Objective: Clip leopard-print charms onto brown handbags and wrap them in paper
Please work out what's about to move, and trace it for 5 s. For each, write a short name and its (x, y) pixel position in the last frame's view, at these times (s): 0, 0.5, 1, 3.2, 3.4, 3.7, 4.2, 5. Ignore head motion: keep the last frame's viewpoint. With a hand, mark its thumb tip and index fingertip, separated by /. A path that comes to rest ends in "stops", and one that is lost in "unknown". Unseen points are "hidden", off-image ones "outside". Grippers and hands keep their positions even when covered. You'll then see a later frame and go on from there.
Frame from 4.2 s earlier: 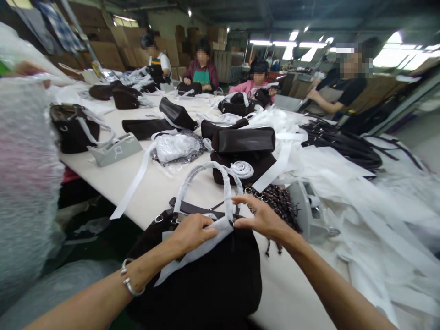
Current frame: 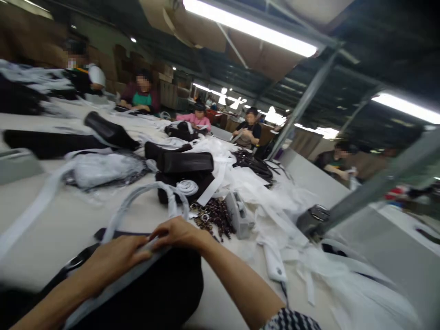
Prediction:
dark brown handbag with wrapped handles: (141, 286) (158, 297) (160, 299) (135, 288) (157, 291) (142, 300) (155, 293) (152, 293)
white paper wrap: (127, 273) (143, 258) (145, 263) (135, 280) (152, 277) (156, 276) (160, 274) (145, 293)
left hand: (152, 247)/(150, 245) (111, 286)/(114, 268) (108, 273)/(109, 267) (125, 301)/(124, 303) (120, 308)/(123, 301) (121, 314)/(123, 306) (115, 311)/(122, 300) (97, 301)/(111, 269)
right hand: (154, 248)/(152, 239) (128, 269)/(125, 254) (137, 250)/(129, 253) unknown

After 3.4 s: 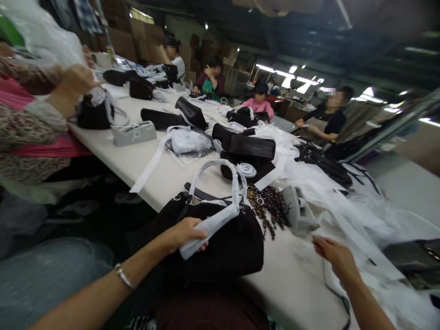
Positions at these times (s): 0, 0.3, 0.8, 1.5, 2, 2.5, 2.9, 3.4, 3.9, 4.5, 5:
dark brown handbag with wrapped handles: (213, 240) (204, 241) (213, 240) (210, 239) (207, 218) (188, 116) stops
dark brown handbag with wrapped handles: (222, 133) (222, 133) (222, 133) (222, 133) (222, 133) (222, 133) (222, 133) (239, 126) (257, 35) (220, 215) (220, 220)
white paper wrap: (210, 229) (214, 229) (216, 230) (205, 237) (224, 221) (190, 111) stops
left hand: (209, 233)/(208, 231) (211, 237)/(210, 234) (208, 233)/(209, 229) (201, 222)/(200, 208) (165, 195)/(169, 193) (180, 78)/(173, 74) (213, 130)/(215, 128) (232, 123)/(230, 123) (252, 36)/(243, 33) (207, 232)/(213, 226) (210, 235)/(206, 227)

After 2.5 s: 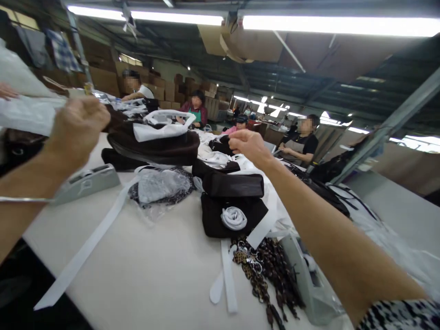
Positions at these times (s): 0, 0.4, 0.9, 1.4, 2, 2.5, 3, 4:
dark brown handbag with wrapped handles: (210, 169) (210, 169) (221, 164) (223, 85) outside outside outside outside
dark brown handbag with leather base: (233, 184) (233, 187) (231, 194) (235, 186) stops
coiled white-wrapped strap: hidden hidden hidden hidden (156, 247) (163, 253) (162, 242) (162, 242)
left hand: (127, 131)/(124, 124) (188, 176)/(191, 172) (213, 161)/(210, 161) (218, 87)/(207, 83) outside outside (187, 325)/(191, 299) (193, 314)/(197, 293)
right hand: (230, 143)/(228, 140) (227, 190)/(227, 180) (230, 194)/(228, 192) (243, 176)/(237, 175) (251, 301)/(246, 290) (248, 328)/(241, 296) (243, 300)/(246, 273) (225, 267)/(227, 269)

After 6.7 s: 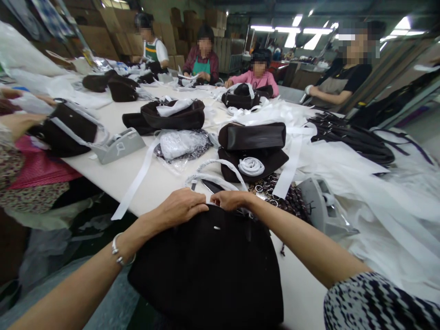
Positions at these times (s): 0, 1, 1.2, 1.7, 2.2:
dark brown handbag with wrapped handles: (210, 266) (208, 252) (209, 253) (197, 242) (206, 248)
left hand: (207, 208)/(201, 209) (209, 194)/(199, 194) (206, 202)/(200, 203) (203, 194)/(204, 197) (223, 239)/(226, 235)
right hand: (220, 216)/(213, 211) (204, 195)/(208, 202) (212, 205)/(217, 207) (220, 203)/(218, 201) (289, 210)/(287, 205)

